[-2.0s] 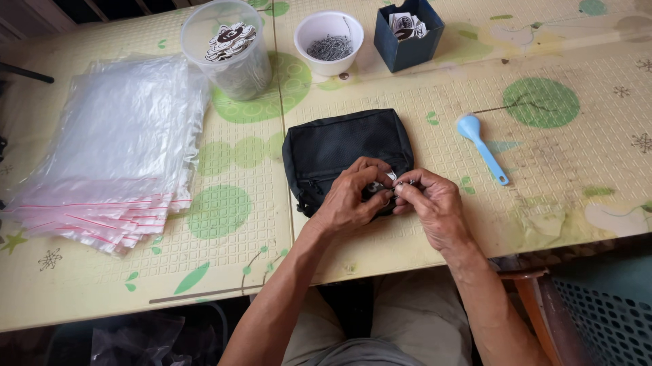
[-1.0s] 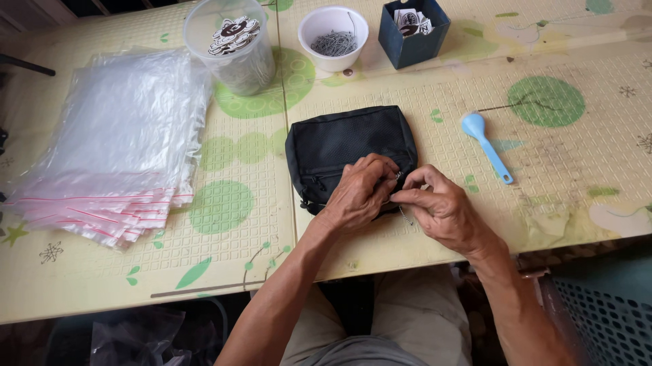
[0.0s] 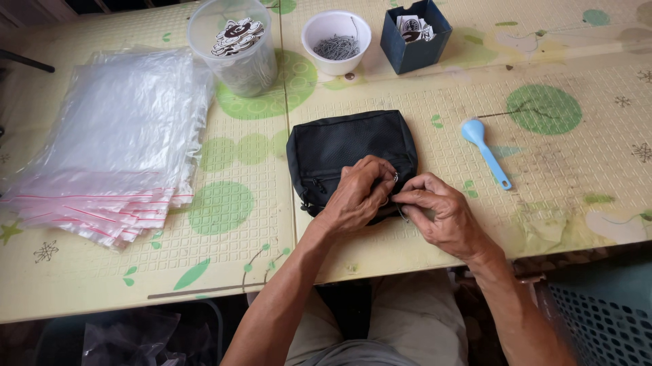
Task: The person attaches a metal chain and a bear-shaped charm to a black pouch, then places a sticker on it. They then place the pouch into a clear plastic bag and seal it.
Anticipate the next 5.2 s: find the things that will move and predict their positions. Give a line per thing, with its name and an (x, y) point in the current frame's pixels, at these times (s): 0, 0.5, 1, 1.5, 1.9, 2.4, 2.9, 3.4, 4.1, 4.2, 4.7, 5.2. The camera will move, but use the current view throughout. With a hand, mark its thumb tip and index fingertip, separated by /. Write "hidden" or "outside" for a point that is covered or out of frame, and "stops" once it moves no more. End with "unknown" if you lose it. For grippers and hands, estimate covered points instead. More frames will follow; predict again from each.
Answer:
short metal ball chain: (397, 205) (385, 199) (386, 200) (385, 199) (389, 199) (387, 202) (394, 199) (405, 180) (397, 183) (396, 182) (395, 188) (395, 191)
right hand: (404, 204)/(391, 200) (401, 200)/(385, 199) (398, 195)/(391, 199) (395, 196)/(388, 191) (404, 197)/(393, 196) (393, 195)/(391, 194) (402, 189)/(398, 191) (400, 189)/(404, 188) (401, 191)/(394, 191) stops

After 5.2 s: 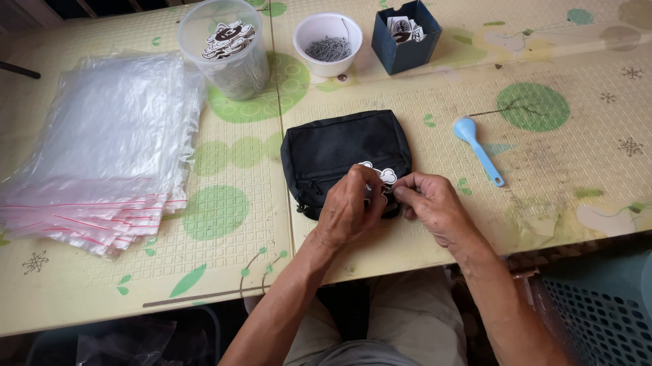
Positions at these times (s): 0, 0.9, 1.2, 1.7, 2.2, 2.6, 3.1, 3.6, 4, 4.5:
short metal ball chain: (390, 190) (390, 189) (391, 193) (390, 197) (383, 203) stops
left hand: (377, 189)/(376, 185) (381, 191)/(377, 176) (368, 182)/(367, 168) (362, 177)/(360, 169) (338, 156)/(327, 143) (308, 187)/(301, 166) (305, 177)/(296, 171) (301, 171)/(294, 167) stops
right hand: (394, 189)/(392, 189) (395, 190)/(392, 189) (391, 194)/(400, 185) (393, 197)/(398, 193) (377, 195)/(384, 167) (360, 191)/(380, 167) (433, 66)/(434, 67) (427, 1)/(420, 6) (419, 17)/(407, 24) (392, 18)/(408, 20)

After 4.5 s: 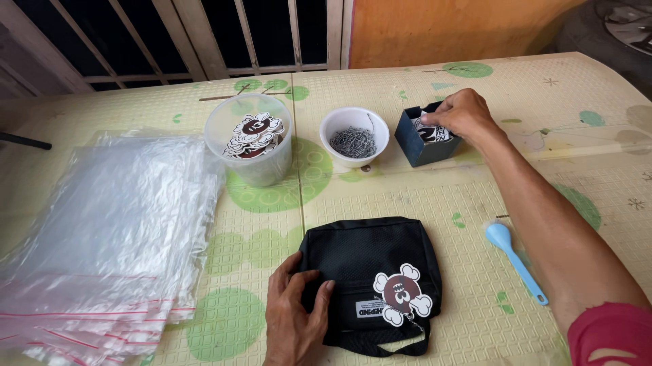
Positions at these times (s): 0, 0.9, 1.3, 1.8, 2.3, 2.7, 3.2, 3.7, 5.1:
black zippered pouch: (371, 284) (371, 284) (371, 284) (371, 284) (371, 284) (371, 284) (382, 290) (386, 279) (430, 283)
square black and white sticker: (424, 123) (419, 213) outside outside outside outside stops
clear plastic zip bag: hidden hidden hidden hidden hidden hidden hidden (123, 238) (262, 301)
left hand: (330, 285)/(319, 275) (329, 285)/(317, 278) (325, 288)/(314, 280) (309, 293)/(314, 281) (306, 296)/(313, 280) (301, 299)/(308, 282) (298, 282)/(294, 262) (104, 280)/(98, 287) (317, 270)/(292, 267)
right hand: (420, 120)/(435, 121) (420, 169)/(420, 154) (365, 247)/(354, 241) (331, 264)/(326, 262) (333, 276)/(332, 273) (410, 248)/(417, 235) (436, 272)/(437, 250) (440, 270)/(441, 250) (491, 287)/(493, 265)

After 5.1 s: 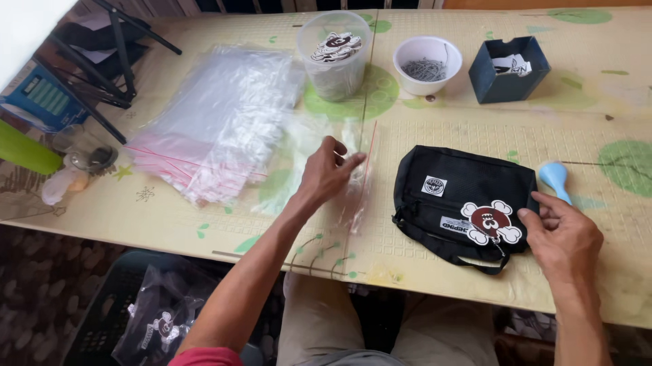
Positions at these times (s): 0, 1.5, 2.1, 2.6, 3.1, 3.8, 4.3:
black zippered pouch: (466, 205) (468, 213) (473, 202) (455, 204) (446, 209) (430, 200) (403, 192)
clear plastic zip bag: (316, 171) (329, 176) stops
left hand: (364, 153)/(344, 154) (384, 190)/(392, 157) (391, 187)/(404, 169) (376, 185)/(384, 145) (383, 181)/(385, 164) (374, 192)/(370, 179) (380, 193)/(377, 183)
right hand: (526, 212)/(534, 195) (539, 198)/(543, 174) (549, 188)/(553, 162) (518, 192)/(526, 173) (505, 194)/(517, 174) (458, 236)/(489, 198) (442, 226)/(463, 201)

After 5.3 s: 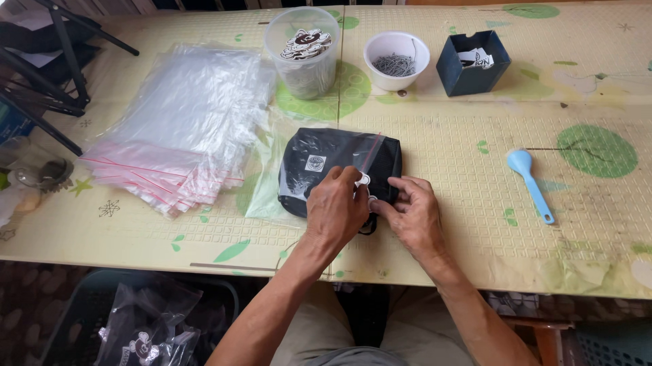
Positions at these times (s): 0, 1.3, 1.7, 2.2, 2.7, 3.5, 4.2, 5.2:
black zippered pouch: (340, 176) (336, 180) (346, 174) (364, 178) stops
clear plastic zip bag: (314, 172) (329, 187) (357, 176) (379, 182) stops
left hand: (362, 189)/(358, 180) (237, 200)/(227, 196) (281, 202)/(272, 187) (297, 190)/(293, 189) (297, 180)/(281, 174) (371, 196)/(363, 156) (378, 207)/(365, 159) (454, 134)/(456, 132)
right hand: (372, 205)/(390, 181) (384, 188)/(387, 179) (421, 182)/(417, 175) (440, 187)/(430, 179) (512, 178)/(523, 162) (366, 183)/(374, 156) (369, 183)/(375, 156) (481, 125)/(483, 118)

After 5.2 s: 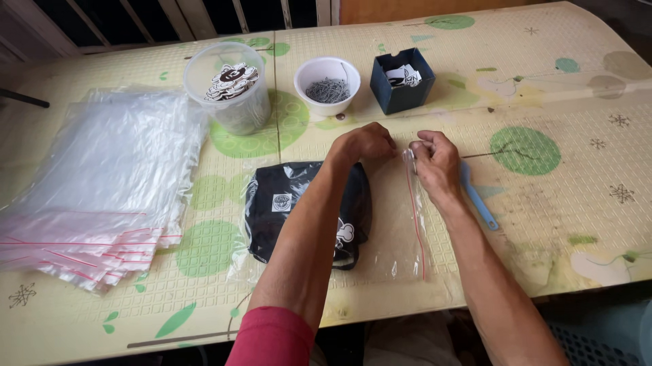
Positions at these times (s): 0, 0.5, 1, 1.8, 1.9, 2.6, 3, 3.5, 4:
left hand: (395, 153)/(398, 150) (398, 159)/(397, 152) (401, 156)/(399, 151) (410, 151)/(404, 140) (407, 148)/(401, 138) (408, 152)/(399, 139) stops
right hand: (417, 143)/(419, 135) (409, 149)/(416, 141) (411, 154)/(422, 145) (409, 152)/(423, 148) (410, 153)/(423, 149) (410, 162)/(424, 157) (412, 162)/(423, 159) stops

